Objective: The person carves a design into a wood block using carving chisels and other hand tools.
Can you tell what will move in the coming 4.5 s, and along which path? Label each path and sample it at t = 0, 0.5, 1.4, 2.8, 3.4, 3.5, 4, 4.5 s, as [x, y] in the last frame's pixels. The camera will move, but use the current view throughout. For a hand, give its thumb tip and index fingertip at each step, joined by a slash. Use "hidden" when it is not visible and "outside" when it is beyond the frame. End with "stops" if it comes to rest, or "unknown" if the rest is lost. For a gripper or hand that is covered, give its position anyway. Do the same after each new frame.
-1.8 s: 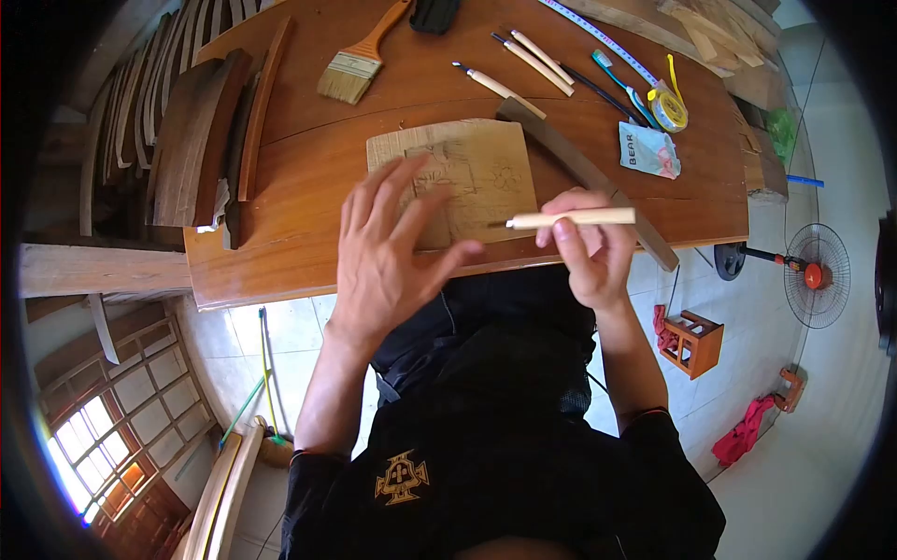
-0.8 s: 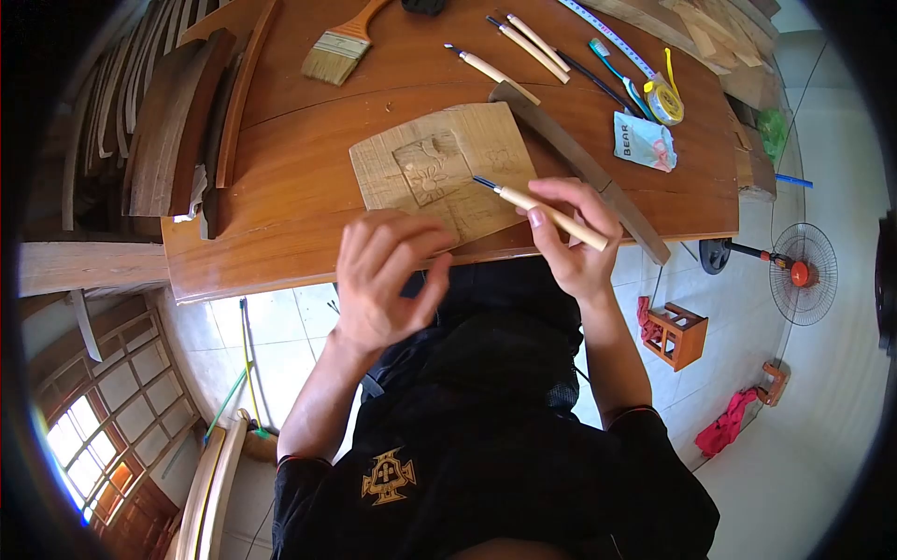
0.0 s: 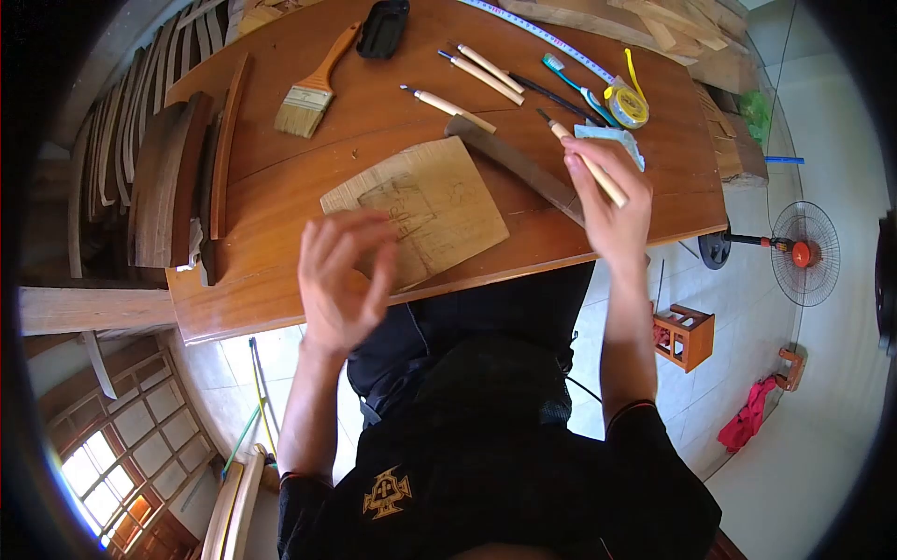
wooden-handled carving chisel: [583, 158] [536, 127] [513, 142] stops
wooden-handled carving chisel: [489, 67] [489, 67] [489, 67] [501, 205] [501, 209] [499, 215] [495, 229] [489, 236]
left hand: [389, 247]/[386, 234] [366, 124]/[359, 114] [323, 120]/[325, 115] [385, 199]/[402, 185] [479, 216]/[480, 206] [480, 223]/[478, 215] [478, 232]/[481, 229] [476, 241]/[473, 227]
right hand: [571, 160]/[568, 139] [545, 148]/[538, 136] [495, 64]/[504, 56] [505, 215]/[505, 198] [504, 217]/[507, 200] [505, 222]/[508, 206] [499, 239]/[506, 224] [591, 227]/[603, 199]

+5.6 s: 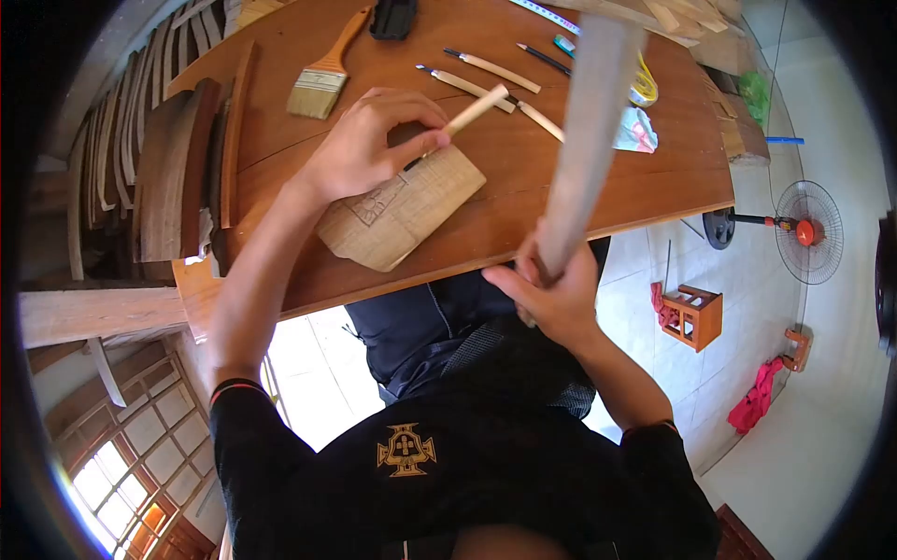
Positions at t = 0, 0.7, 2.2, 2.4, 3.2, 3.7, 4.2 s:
carved wood block: [401, 200] [379, 192] stops
wooden-handled carving chisel: [460, 123] [404, 72] [425, 90] [430, 94] [439, 105] [439, 111] [437, 116]
long dark wooden mallet stick: [582, 161] [533, 97] [528, 63] [556, 41] [538, 101] [540, 106] [550, 113]
left hand: [440, 140]/[437, 129] [398, 97]/[400, 87] [408, 113]/[418, 97] [410, 117]/[423, 102] [422, 126]/[436, 107] [423, 129]/[429, 116] [422, 134]/[430, 119]
right hand: [489, 273]/[532, 249] [497, 153]/[517, 139] [580, 133]/[576, 142] [594, 91]/[578, 109] [585, 125]/[570, 140] [586, 135]/[570, 150] [603, 129]/[583, 141]

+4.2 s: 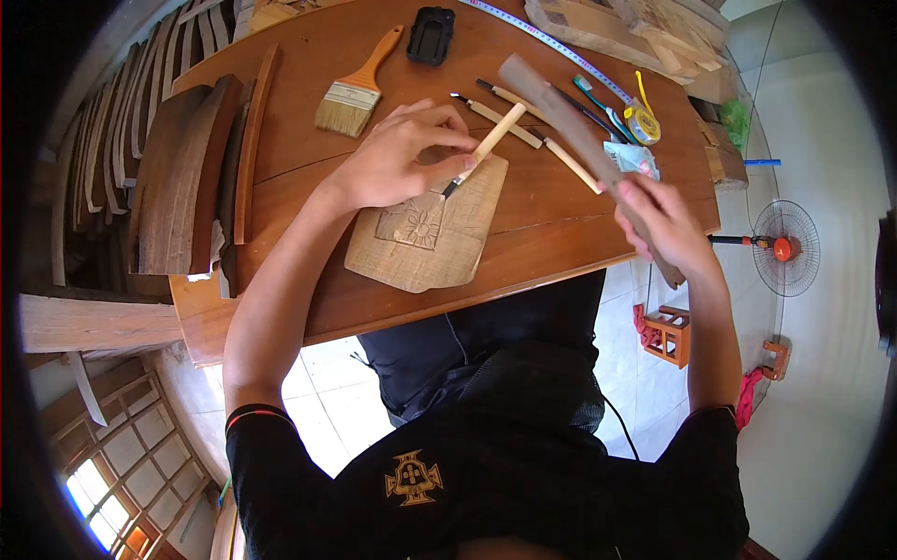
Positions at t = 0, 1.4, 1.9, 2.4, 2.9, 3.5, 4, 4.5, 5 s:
carved wood block: [428, 223] [428, 223] [428, 223] [428, 223] [428, 223] [426, 234] [447, 223] [456, 202] [453, 202]
wooden-handled carving chisel: [484, 148] [485, 158] [484, 161] [485, 163] [484, 169] [489, 165] [492, 136] [405, 115] [422, 118]
long dark wooden mallet stick: [591, 157] [593, 166] [622, 153] [613, 163] [584, 183] [576, 161] [526, 134] [534, 136] [533, 138]
left hand: [470, 165]/[474, 150] [468, 172]/[471, 157] [467, 178]/[470, 163] [468, 179]/[472, 165] [468, 185]/[466, 169] [459, 188]/[460, 170] [475, 164]/[475, 146] [414, 140]/[423, 121] [426, 135]/[428, 106]
right hand: [632, 173]/[608, 180] [629, 195]/[603, 206] [642, 178]/[611, 182] [625, 200]/[598, 209] [618, 206]/[594, 212] [569, 197]/[558, 191] [494, 174]/[508, 154] [504, 176]/[516, 155] [503, 176]/[514, 156]

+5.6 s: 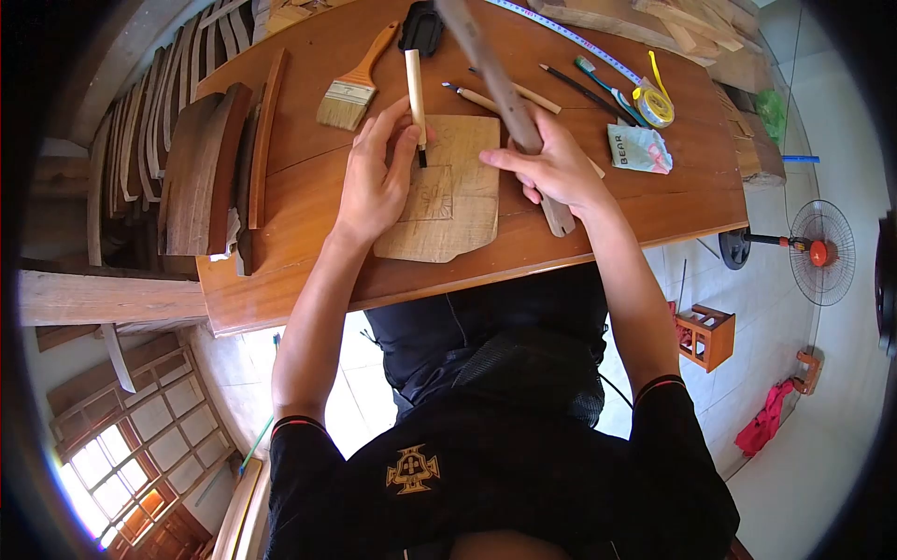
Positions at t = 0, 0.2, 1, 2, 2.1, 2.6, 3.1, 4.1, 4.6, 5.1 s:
carved wood block: [439, 189] [436, 195] [438, 219] stops
wooden-handled carving chisel: [418, 108] [435, 111] [485, 139] [492, 146] [493, 146] [490, 151] [489, 152] [395, 157] [481, 144] [487, 149]
long dark wooden mallet stick: [509, 105] [521, 131] [601, 151] [632, 166] [612, 174] [590, 195] [584, 193] [574, 200] [576, 201] [593, 194]
left hand: [413, 131]/[415, 102] [429, 133]/[438, 106] [463, 160]/[473, 156] [473, 165]/[475, 163] [471, 168]/[473, 165] [468, 167]/[469, 166] [468, 168]/[468, 162] [405, 176]/[418, 168] [470, 157]/[473, 156] [474, 160]/[477, 152]
right hand: [481, 158]/[501, 123] [484, 184]/[513, 145] [617, 182]/[592, 177] [643, 199]/[616, 192] [641, 205]/[614, 197] [617, 227]/[594, 221] [596, 237]/[577, 228] [582, 235]/[562, 230] [586, 232]/[565, 228] [602, 227]/[580, 219]

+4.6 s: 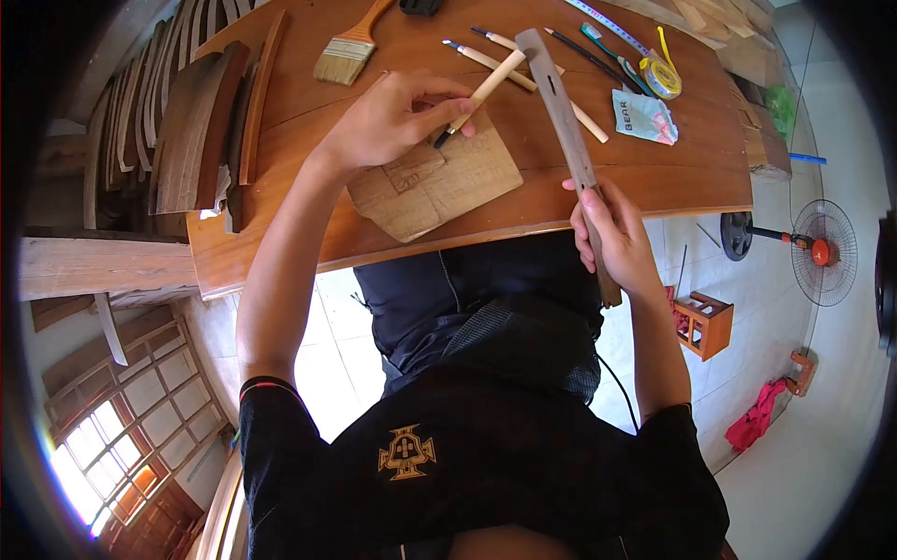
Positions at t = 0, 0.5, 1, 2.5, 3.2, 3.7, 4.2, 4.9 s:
wooden-handled carving chisel: [479, 95] [486, 100] [488, 104] [483, 113] [481, 119] [480, 121] [476, 125] [473, 128]
long dark wooden mallet stick: [577, 160] [596, 152] [596, 154] [609, 151] [582, 171] [600, 161] [597, 162] [572, 181]
left hand: [467, 106]/[471, 109] [472, 110]/[475, 105] [474, 114]/[474, 106] [464, 127]/[468, 114] [461, 128]/[465, 118] [462, 132]/[466, 122] stops
right hand: [587, 191]/[565, 188] [604, 185]/[581, 179] [613, 181]/[585, 186] [621, 175]/[590, 168] [607, 193]/[579, 185] [600, 200]/[571, 195] [604, 196]/[578, 184] [589, 213]/[560, 209]

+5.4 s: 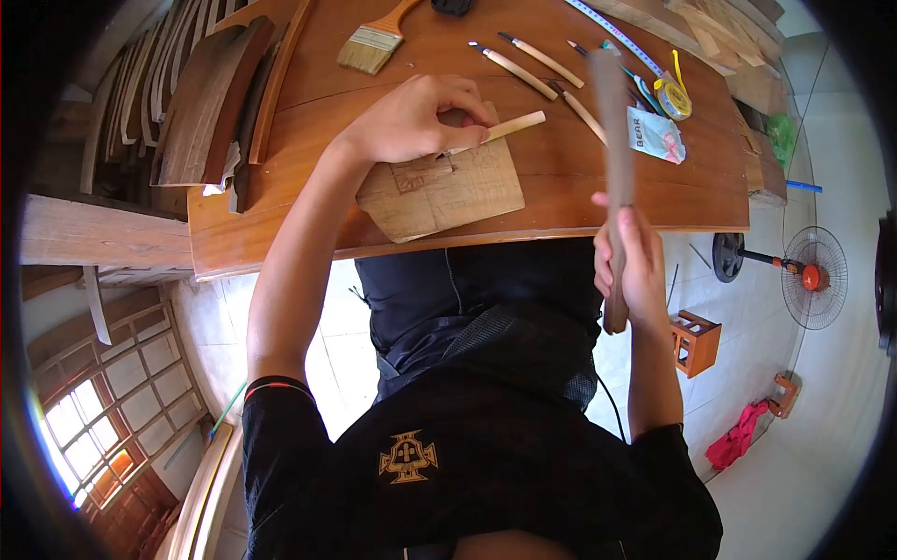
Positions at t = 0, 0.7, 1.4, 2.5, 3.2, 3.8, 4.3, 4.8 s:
carved wood block: [440, 175] [440, 175] [440, 175] [440, 175] [440, 175] [440, 175] [440, 175] [457, 145]
wooden-handled carving chisel: [493, 134] [486, 139] [477, 147] [352, 60] [434, 133] [435, 105] [480, 93] [458, 66]
long dark wooden mallet stick: [619, 182] [618, 190] [618, 194] [619, 156] [614, 158] [612, 159] [578, 175] [601, 112]
left hand: [482, 134]/[489, 124] [480, 141]/[487, 130] [485, 147]/[483, 135] [382, 89]/[371, 84] [436, 144]/[419, 137] [446, 104]/[452, 104] [491, 94]/[497, 94] [477, 60]/[472, 62]
right hand: [619, 209]/[590, 200] [620, 217]/[589, 207] [621, 222]/[590, 214] [622, 184]/[597, 175] [617, 185]/[594, 176] [616, 184]/[593, 176] [538, 256]/[570, 213] [550, 153]/[595, 136]

